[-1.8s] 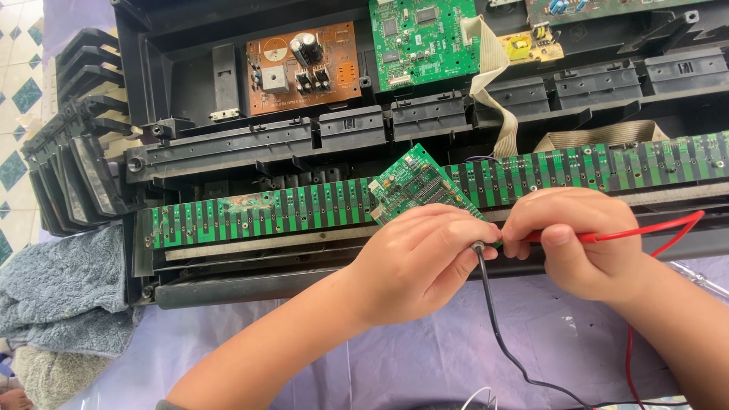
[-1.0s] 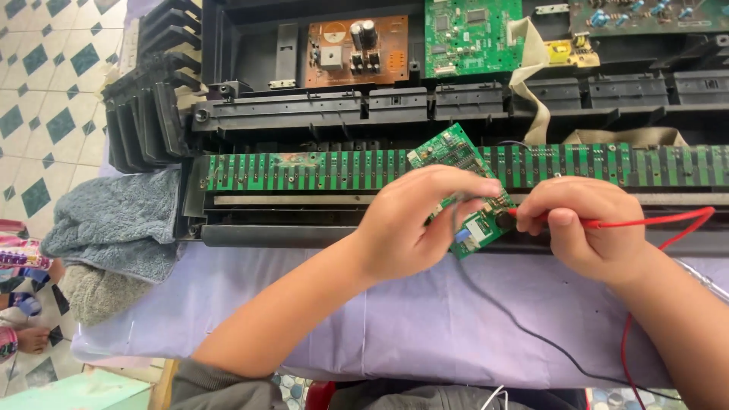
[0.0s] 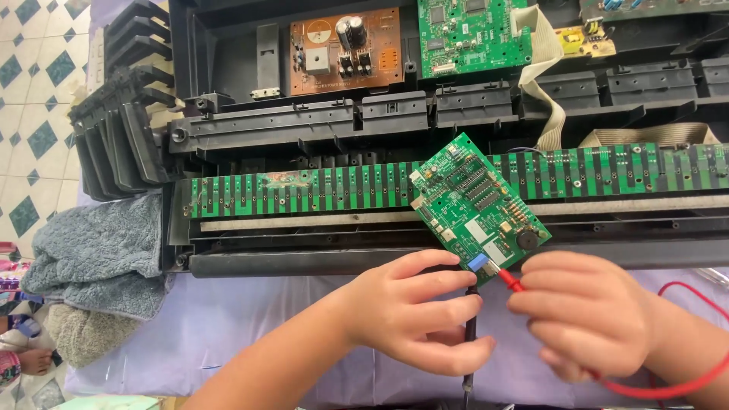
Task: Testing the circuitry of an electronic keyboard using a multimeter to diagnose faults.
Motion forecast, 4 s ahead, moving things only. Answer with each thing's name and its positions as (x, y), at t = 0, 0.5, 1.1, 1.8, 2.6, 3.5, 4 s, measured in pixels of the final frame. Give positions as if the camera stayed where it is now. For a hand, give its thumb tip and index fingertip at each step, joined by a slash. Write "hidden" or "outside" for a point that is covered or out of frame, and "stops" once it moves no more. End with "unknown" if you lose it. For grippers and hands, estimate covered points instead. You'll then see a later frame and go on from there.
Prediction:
red multimeter probe: (540, 312) (521, 320) (522, 321) (522, 324) (524, 325) (543, 329) (580, 277)
black multimeter probe: (470, 327) (467, 318) (474, 325) (482, 319) (458, 316) (437, 279) (440, 298)
left hand: (476, 332)/(481, 348) (477, 326)/(482, 337) (484, 335)/(486, 348) (491, 327)/(485, 345) (472, 313)/(472, 319) (454, 280)/(452, 269) (461, 290)/(453, 280)
right hand: (550, 355)/(540, 327) (525, 358)/(530, 335) (523, 356)/(532, 334) (515, 355)/(536, 346) (509, 384)/(518, 345) (550, 389)/(533, 343) (615, 280)/(559, 278)

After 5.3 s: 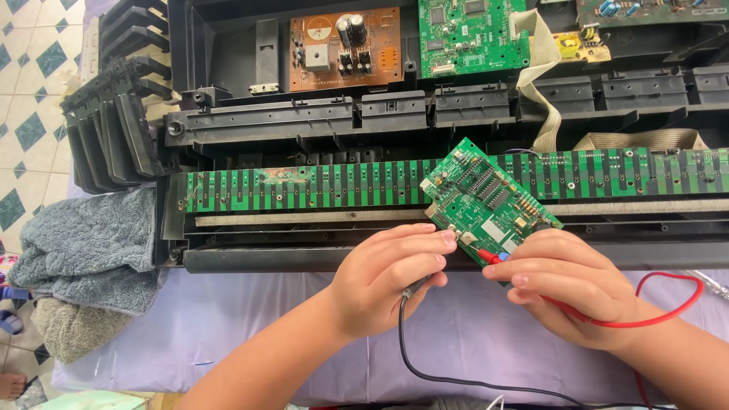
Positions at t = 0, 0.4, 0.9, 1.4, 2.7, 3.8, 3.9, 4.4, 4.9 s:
small green circuit board with buzzer: (489, 208) (489, 208) (489, 208) (489, 208) (500, 208) (505, 209) stops
black multimeter probe: (421, 277) (428, 282) (428, 279) (424, 274) (431, 282) (442, 268) (441, 266) (428, 257) (435, 263)
left hand: (440, 273)/(439, 263) (447, 271)/(446, 264) (445, 265)/(447, 261) (440, 264)/(443, 258) (435, 260)/(452, 264) (436, 259)/(456, 265) (436, 259)/(457, 264) (434, 256)/(448, 257) (425, 253)/(456, 259)
right hand: (523, 294)/(514, 281) (520, 293)/(512, 283) (522, 290)/(510, 281) (526, 292)/(512, 282) (501, 292)/(485, 293) (503, 298)/(495, 288) (506, 297)/(497, 286) (512, 295)/(502, 282) (512, 296)/(504, 280)

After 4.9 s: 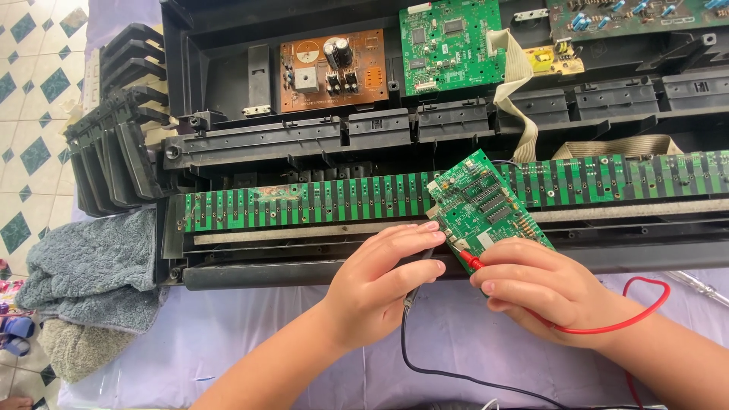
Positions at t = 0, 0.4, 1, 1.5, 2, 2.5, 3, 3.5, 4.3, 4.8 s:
red multimeter probe: (497, 284) (498, 282) (591, 241) (565, 221) (575, 218) (569, 222) (568, 223) (578, 210) (586, 206) (589, 216)
black multimeter probe: (420, 273) (419, 276) (407, 268) (420, 269) (490, 222) (481, 219) stops
left hand: (411, 264)/(440, 269) (422, 270)/(439, 269) (414, 259)/(431, 259) (433, 260)/(450, 257) (497, 225)/(514, 211) (490, 223)/(503, 212) (481, 219)/(492, 212) stops
right hand: (496, 303)/(486, 287) (497, 302)/(489, 287) (610, 241)/(576, 237) (558, 214)/(548, 197) (564, 209)/(551, 190) (559, 216)/(547, 196) (560, 217)/(549, 195) (575, 200)/(556, 190) (585, 190)/(564, 194) (585, 197)/(562, 203)

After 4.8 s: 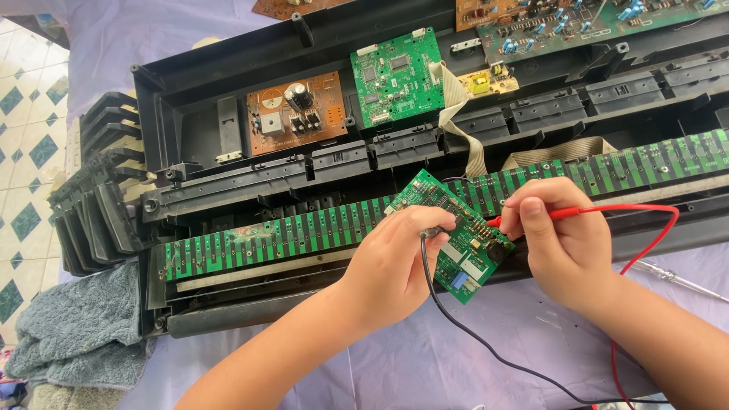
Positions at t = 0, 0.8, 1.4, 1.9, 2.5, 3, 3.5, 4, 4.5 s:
red multimeter probe: (535, 216) (536, 219) (523, 212) (518, 198) (491, 153) (479, 175) (477, 193) stops
black multimeter probe: (434, 231) (436, 232) (432, 226) (420, 216) (397, 200) (387, 194) (394, 211) (391, 211) (399, 217)
left hand: (438, 235)/(448, 225) (438, 236)/(451, 225) (436, 231)/(447, 221) (428, 222)/(442, 210) (410, 207)/(427, 200) (397, 200)/(417, 192) (405, 209)/(419, 202) (405, 205)/(413, 199) (412, 214)/(419, 206)
right hand: (528, 200)/(512, 208) (533, 201)/(516, 211) (523, 198)/(503, 203) (532, 185)/(508, 172) (487, 119)/(459, 130) (472, 160)/(447, 165) (467, 184)/(440, 180) stops

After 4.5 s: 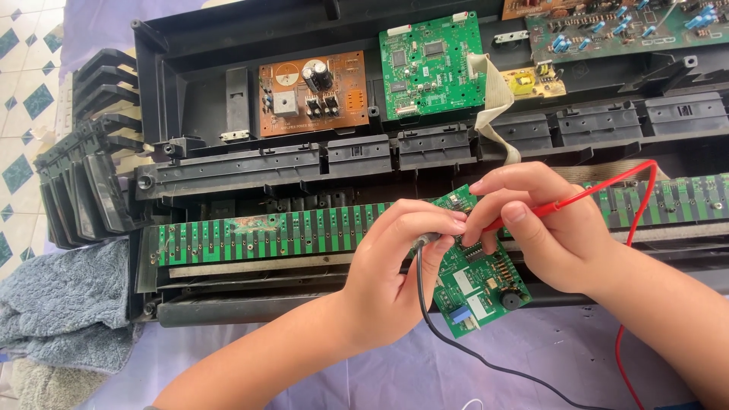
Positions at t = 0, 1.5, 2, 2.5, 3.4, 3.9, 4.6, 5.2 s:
red multimeter probe: (518, 218) (516, 211) (518, 211) (523, 211) (529, 213) (526, 214) (536, 197) (522, 217)
left hand: (445, 234)/(457, 229) (431, 229)/(448, 223) (433, 234)/(451, 228) (436, 234)/(455, 228) (450, 244)/(470, 239) (451, 244)/(471, 235) (447, 241)/(469, 232) (441, 235)/(462, 225)
right hand: (511, 210)/(480, 191) (517, 200)/(490, 183) (517, 202)/(491, 185) (522, 204)/(495, 187) (527, 205)/(499, 193) (523, 208)/(490, 198) (544, 181)/(516, 176) (529, 219)/(491, 199)

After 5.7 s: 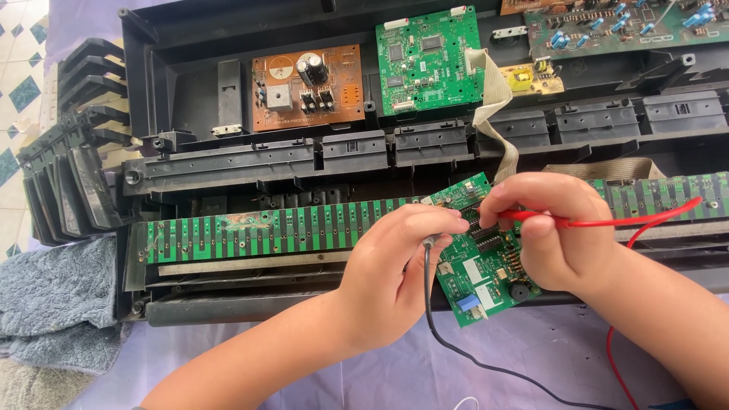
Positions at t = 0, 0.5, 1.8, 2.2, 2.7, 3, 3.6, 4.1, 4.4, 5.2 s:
red multimeter probe: (525, 216) (509, 222) (512, 205) (510, 219) (509, 225) (530, 210) (546, 189) (543, 190) (538, 185) (550, 187)
right hand: (538, 225)/(500, 195) (505, 227)/(480, 218) (520, 207)/(484, 194) (508, 224)/(478, 210) (504, 234)/(478, 221) (535, 206)/(508, 207) (559, 170)/(527, 182) (553, 170)/(523, 183) (549, 165)/(519, 178) (566, 166)/(535, 165)

